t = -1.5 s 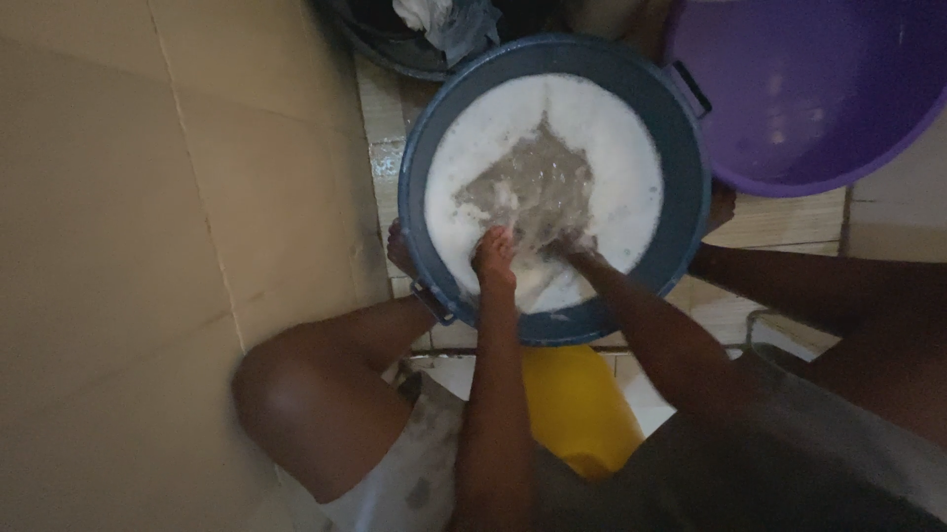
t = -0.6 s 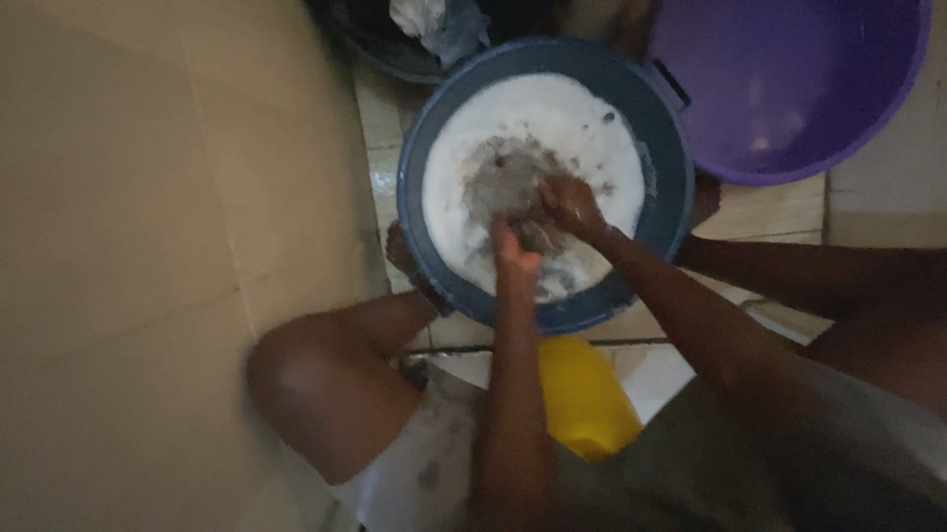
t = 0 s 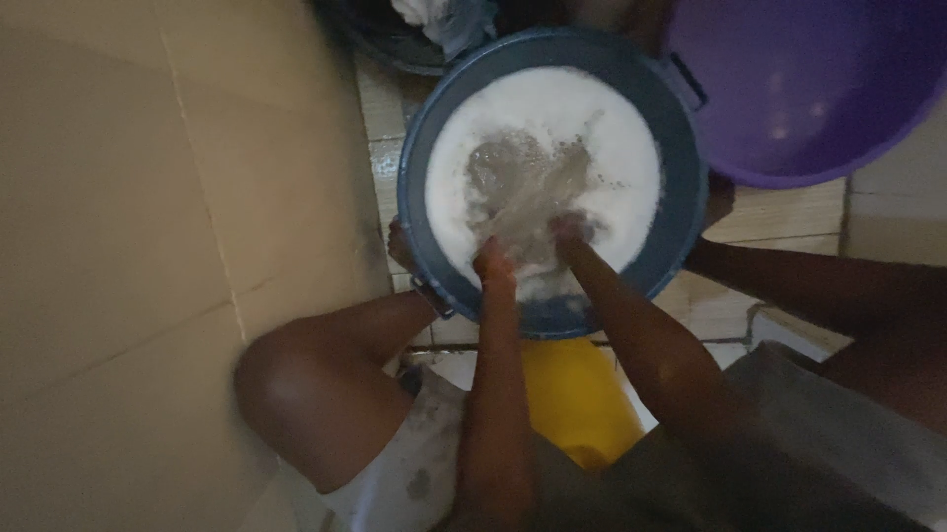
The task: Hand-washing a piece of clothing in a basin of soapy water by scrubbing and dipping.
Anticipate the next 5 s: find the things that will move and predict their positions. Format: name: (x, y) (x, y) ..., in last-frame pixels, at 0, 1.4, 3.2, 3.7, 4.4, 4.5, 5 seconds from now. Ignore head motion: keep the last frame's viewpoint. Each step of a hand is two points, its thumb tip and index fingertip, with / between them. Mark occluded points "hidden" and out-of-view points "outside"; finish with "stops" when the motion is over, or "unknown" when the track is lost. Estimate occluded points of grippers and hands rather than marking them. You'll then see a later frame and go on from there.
dark maroon cloth: hidden (493, 238) (443, 223) (430, 233) (424, 218) (414, 222) (419, 225)
pink scrub brush with dark bristles: hidden (566, 261) (459, 230) (454, 211) (454, 213) (429, 225) (441, 234)
left hand: (511, 226)/(509, 229) (466, 217)/(456, 244) (442, 228)/(424, 231) (389, 227)/(413, 223) (406, 214)/(420, 225) (396, 211)/(416, 225) (388, 225)/(405, 231)
right hand: (547, 239)/(551, 229) (550, 243)/(559, 252) (453, 233)/(459, 231) (453, 189)/(458, 184) (451, 192)/(455, 191) (432, 214)/(439, 207) (441, 230)/(445, 225)

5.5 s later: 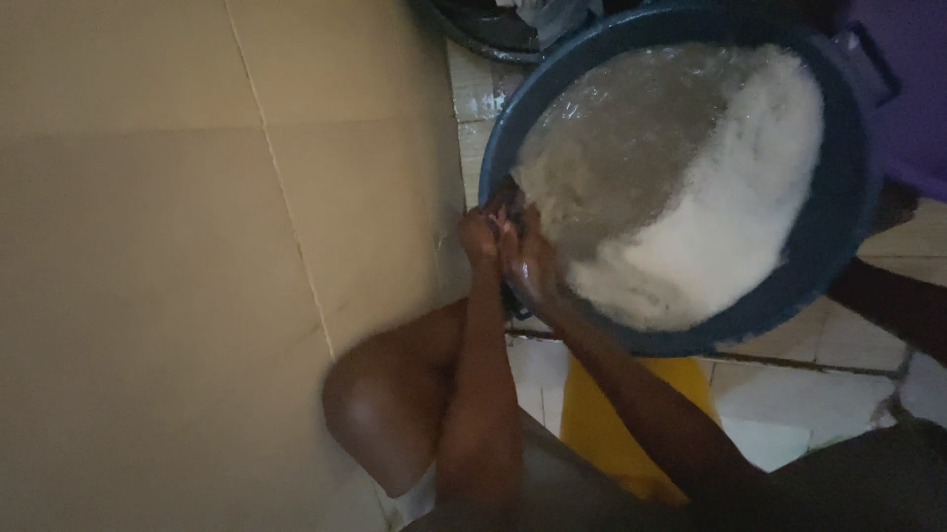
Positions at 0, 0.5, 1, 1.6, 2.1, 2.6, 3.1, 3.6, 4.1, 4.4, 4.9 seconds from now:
dark maroon cloth: (502, 201) (498, 214) (611, 167) (580, 213) (600, 220) (522, 203) (516, 209) (508, 194) (505, 190) (480, 192) (478, 183)
pink scrub brush with dark bristles: (512, 226) (545, 205) (631, 258) (633, 273) (649, 224) (605, 245) (575, 203) (535, 180) (537, 175) (513, 165) (509, 180)
left hand: (479, 202)/(486, 205) (456, 206)/(480, 215) (569, 192)/(547, 188) (585, 210)/(553, 201) (567, 227)/(551, 186) (444, 216)/(450, 222) (485, 178)/(473, 180) (461, 184)/(483, 192) (462, 179)/(485, 182) (442, 192)/(464, 185) (448, 185)/(472, 185)
right hand: (515, 216)/(526, 200) (539, 180)/(535, 191) (622, 237)/(629, 235) (632, 247)/(637, 248) (652, 187)/(651, 208) (596, 232)/(603, 225) (575, 188)/(573, 200) (519, 163)/(532, 172) (521, 160)/(527, 153) (508, 160)/(520, 161) (516, 183)/(515, 183)

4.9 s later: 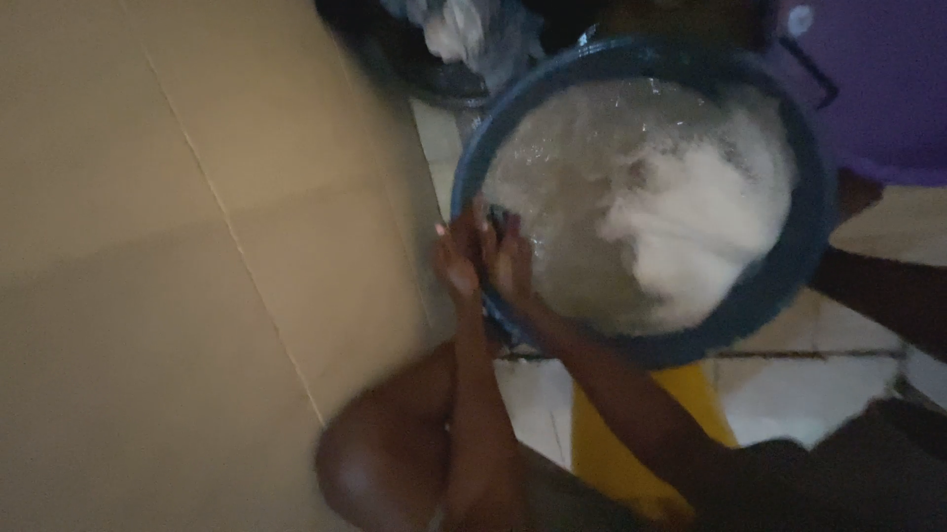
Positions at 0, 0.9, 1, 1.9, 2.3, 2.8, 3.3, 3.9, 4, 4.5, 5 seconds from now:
dark maroon cloth: (468, 233) (467, 236) (470, 238) (465, 217) (467, 205) (472, 208) (471, 210) (463, 223) (479, 209) (487, 218) (477, 229)
pink scrub brush with dark bristles: (497, 228) (610, 178) (618, 186) (482, 219) (479, 206) (491, 200) (494, 190) (481, 212) (507, 183) (501, 209) (495, 233)
left hand: (440, 240)/(463, 236) (430, 240)/(450, 243) (433, 231)/(446, 243) (451, 208)/(464, 215) (455, 203)/(471, 207) (469, 217)/(457, 197) (446, 199)/(466, 202) (470, 233)/(463, 200) (456, 202)/(474, 207) (474, 208)/(458, 205) (451, 203)/(461, 219)
right hand: (503, 230)/(503, 229) (604, 198)/(640, 181) (611, 197)/(644, 190) (474, 221)/(489, 203) (480, 194)/(495, 185) (492, 185)/(488, 200) (495, 157)/(495, 171) (478, 205)/(487, 201) (489, 192)/(505, 178) (565, 202)/(574, 215) (499, 194)/(502, 212)

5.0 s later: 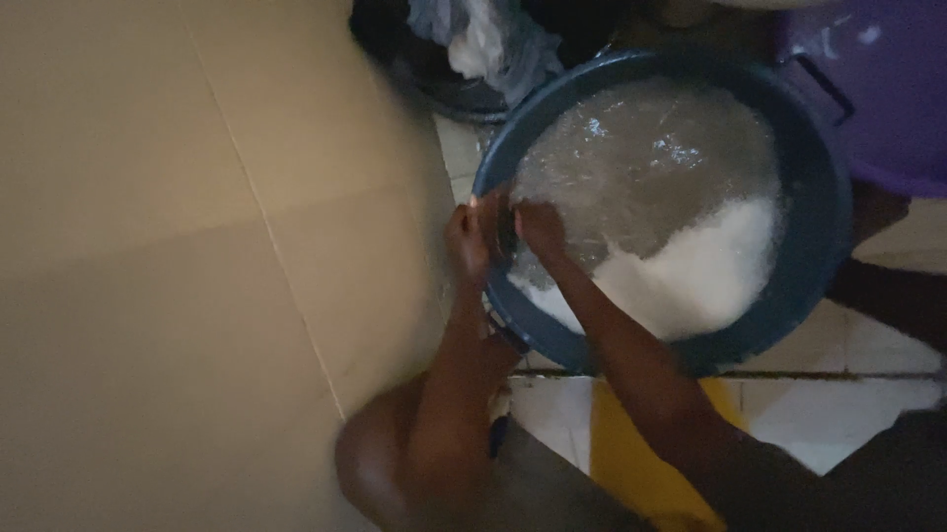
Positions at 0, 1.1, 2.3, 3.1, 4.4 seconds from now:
dark maroon cloth: (493, 220) (486, 210) (474, 208) (502, 217) (482, 226)
pink scrub brush with dark bristles: (511, 226) (525, 185) (500, 216) (613, 179) (694, 191)
left hand: (468, 194)/(477, 210) (444, 195)/(462, 212) (437, 195)/(459, 211) (469, 222)/(497, 214) (443, 212)/(457, 225)
right hand: (515, 187)/(518, 205) (528, 159)/(541, 158) (489, 212)/(503, 214) (618, 188)/(615, 189) (673, 200)/(705, 189)

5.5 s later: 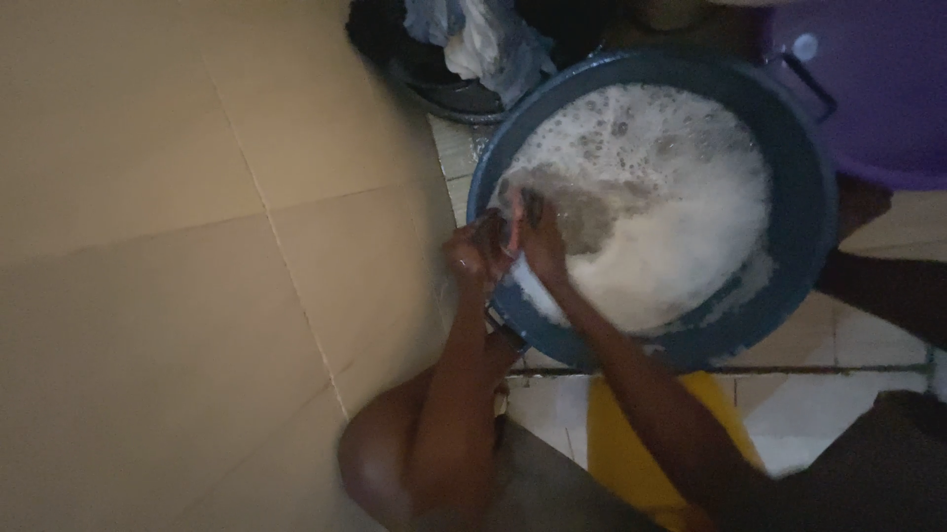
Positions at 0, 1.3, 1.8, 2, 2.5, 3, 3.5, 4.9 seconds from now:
dark maroon cloth: (491, 241) (498, 246) (505, 252) (538, 250) (507, 251) (513, 241) (520, 247) (500, 243)
pink scrub brush with dark bristles: (522, 216) (594, 217) (635, 215) (674, 193) (699, 207) (535, 235) (539, 235) hidden
left hand: (452, 225)/(476, 224) (470, 226)/(485, 229) (479, 244)/(474, 249) (498, 244)/(495, 248) (467, 251)/(482, 254) (504, 253)/(507, 250) (496, 250)/(504, 260) (415, 212)/(445, 231)
right hand: (514, 210)/(520, 211) (590, 215)/(594, 225) (636, 199)/(641, 219) (661, 195)/(668, 187) (661, 220)/(663, 218) (532, 241)/(545, 241) (524, 231)/(546, 223) (685, 269)/(699, 274)

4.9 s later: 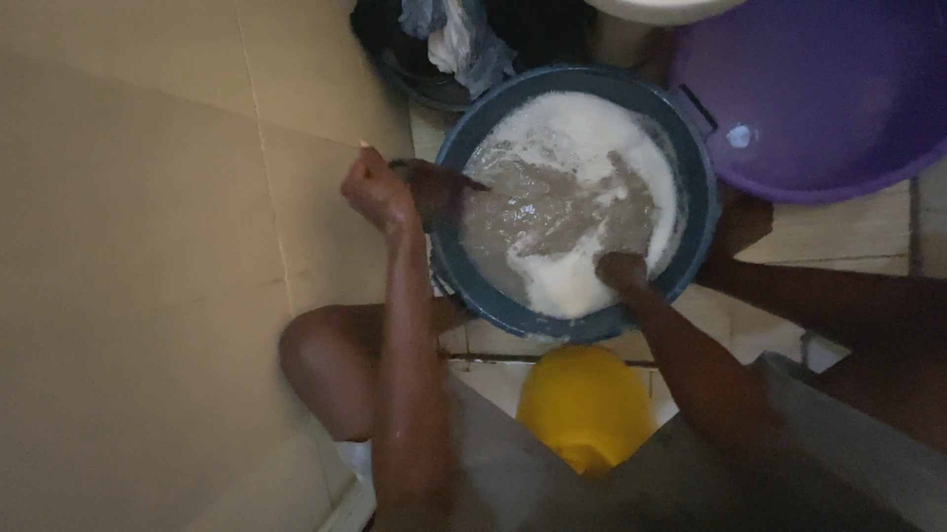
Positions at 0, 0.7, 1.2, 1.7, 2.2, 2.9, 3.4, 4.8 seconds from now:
dark maroon cloth: (435, 191) (543, 252) (553, 230) (566, 235) (551, 212) (561, 232) (551, 224) hidden
left hand: (367, 152)/(390, 172) (502, 231)/(518, 238) (552, 240)/(548, 236) (558, 208)/(579, 207) (517, 249)/(533, 240) (548, 225)/(560, 230) (536, 246)/(541, 251) (536, 245)/(538, 255)
right hand: (604, 269)/(614, 275) (600, 228)/(611, 217) (553, 209)/(546, 208) (545, 204)/(563, 223) (572, 247)/(574, 235) (544, 211)/(554, 227) (580, 265)/(585, 248) (584, 225)/(591, 229)

